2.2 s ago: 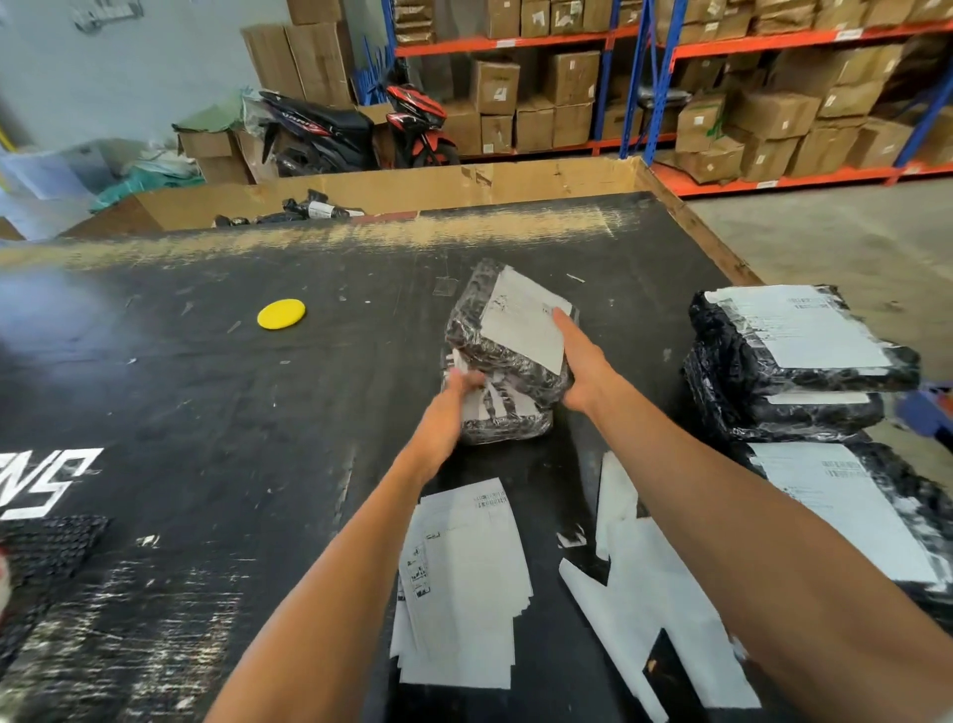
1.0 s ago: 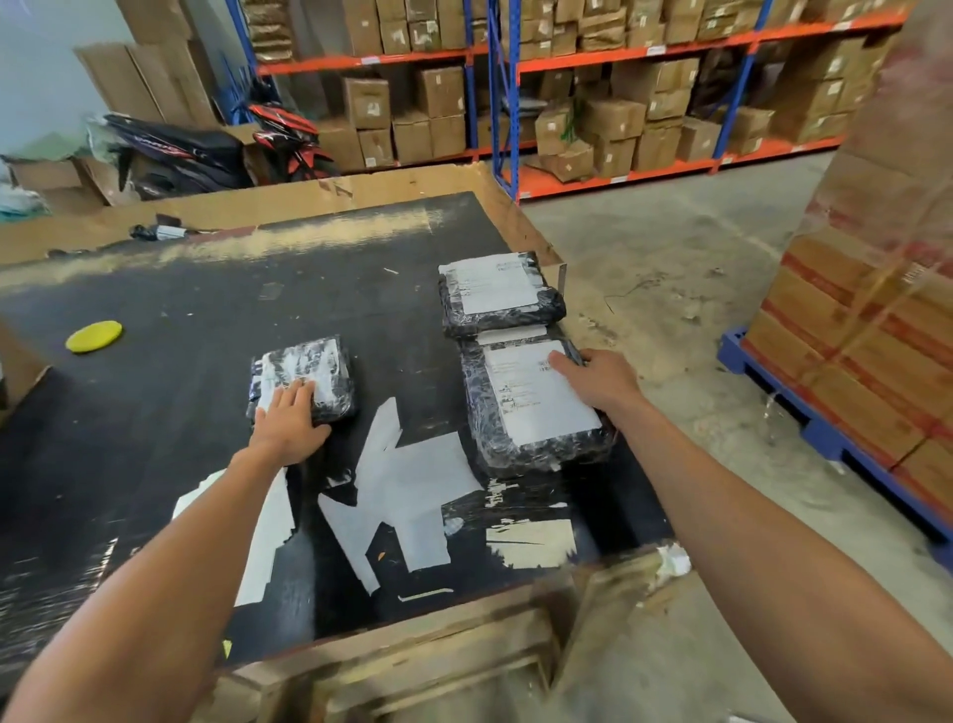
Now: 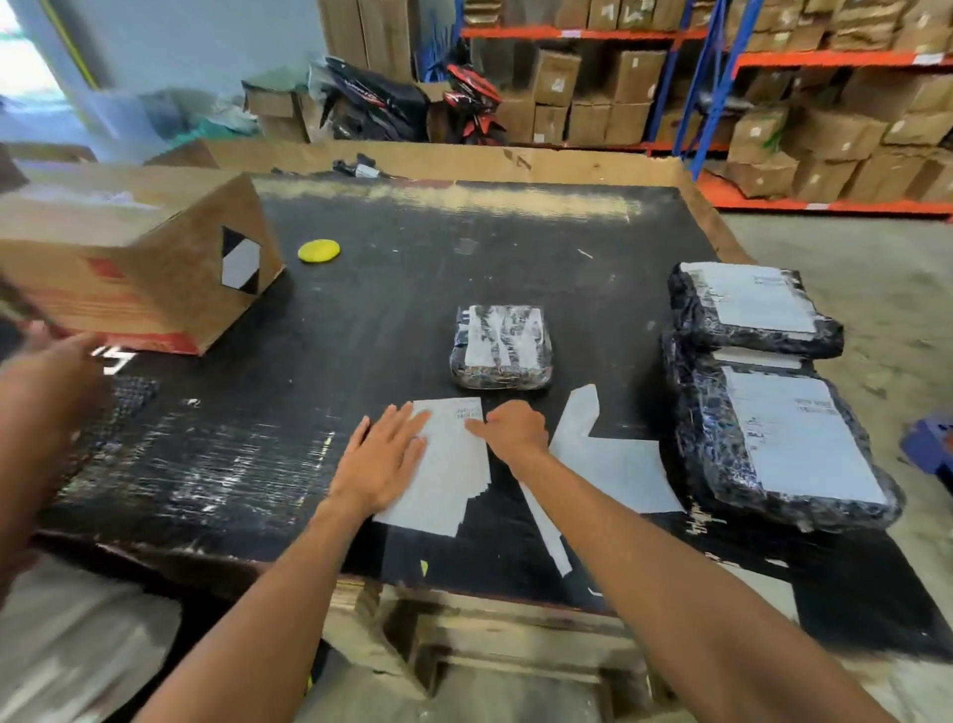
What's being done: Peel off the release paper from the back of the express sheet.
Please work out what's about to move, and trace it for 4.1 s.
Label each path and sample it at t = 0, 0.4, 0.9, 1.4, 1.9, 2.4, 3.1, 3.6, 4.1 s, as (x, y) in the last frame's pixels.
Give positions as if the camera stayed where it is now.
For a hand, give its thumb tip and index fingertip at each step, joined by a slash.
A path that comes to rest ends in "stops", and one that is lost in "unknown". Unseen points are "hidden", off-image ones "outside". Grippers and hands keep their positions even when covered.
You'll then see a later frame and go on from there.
white printed express sheet: (450, 447) (465, 430) (530, 368) (562, 372) (545, 345) (535, 349) (527, 354) (530, 354) (563, 347)
left hand: (420, 437)/(425, 407) (424, 440)/(418, 407) (525, 352)/(527, 349) (560, 356)/(561, 345) (560, 349)/(546, 323) (549, 349)/(539, 327) (542, 353)/(534, 331) (543, 353)/(536, 332) (562, 346)/(524, 290)
right hand: (464, 418)/(488, 433) (492, 399)/(508, 407) (561, 358)/(559, 354) (602, 342)/(600, 341) (603, 347)/(587, 350) (583, 364)/(574, 367) (576, 375)/(566, 376) (579, 377)/(568, 378) (586, 355)/(579, 358)

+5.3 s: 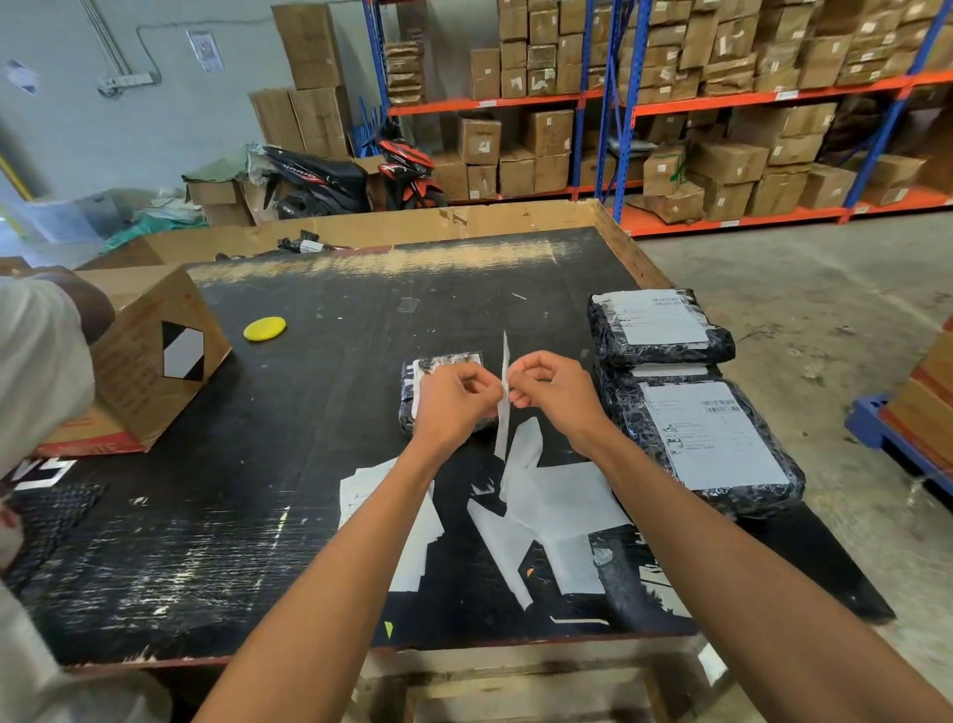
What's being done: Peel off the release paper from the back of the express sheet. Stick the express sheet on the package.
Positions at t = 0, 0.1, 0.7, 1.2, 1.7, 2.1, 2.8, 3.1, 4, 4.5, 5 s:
white printed express sheet: (503, 394) (502, 395) (509, 388) (502, 401) (503, 386) (510, 388) (452, 365) (393, 391) (517, 389) (491, 371) (443, 363)
translucent white release paper: hidden hidden hidden hidden (512, 398) (518, 400) (546, 357) (549, 421) (543, 487) stops
left hand: (494, 390)/(500, 396) (493, 391)/(499, 395) (502, 391)/(506, 392) (500, 374)/(505, 375) (490, 370)/(491, 369) (498, 378)/(511, 370) (406, 378)/(414, 373) (363, 394)/(365, 385) (465, 369)/(497, 372) (455, 388)/(459, 385) (410, 367)/(413, 365)
right hand: (512, 378)/(509, 376) (512, 379)/(508, 375) (524, 379)/(518, 367) (505, 383)/(519, 373) (519, 375)/(517, 364) (515, 359)/(511, 361) (599, 356)/(596, 357) (573, 396)/(554, 396) (569, 380)/(562, 382) (522, 377)/(515, 382) (460, 375)/(463, 367)

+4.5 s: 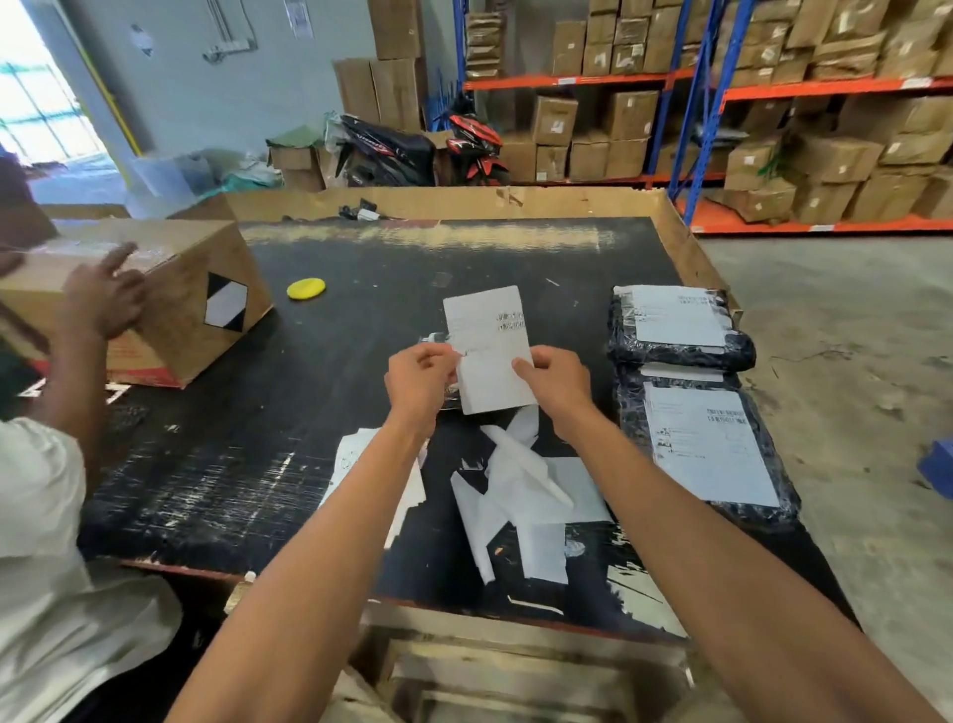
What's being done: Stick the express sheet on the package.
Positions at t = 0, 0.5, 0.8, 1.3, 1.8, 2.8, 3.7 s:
small black plastic-wrapped package: (451, 376) (451, 376) (451, 376) (451, 376) (451, 376) (495, 338) (712, 414)
white printed express sheet: (490, 350) (453, 339) (453, 349) (451, 349) (460, 363) (496, 339) (705, 400)
left hand: (452, 362)/(457, 359) (421, 338)/(423, 337) (420, 352)/(424, 348) (433, 360)/(419, 330) (446, 341)/(446, 328) (452, 353)/(459, 343) (494, 433)/(495, 411)
right hand: (520, 360)/(513, 364) (467, 352)/(472, 345) (466, 360)/(486, 348) (471, 364)/(491, 342) (476, 345)/(469, 333) (505, 300)/(535, 316) (738, 366)/(744, 377)

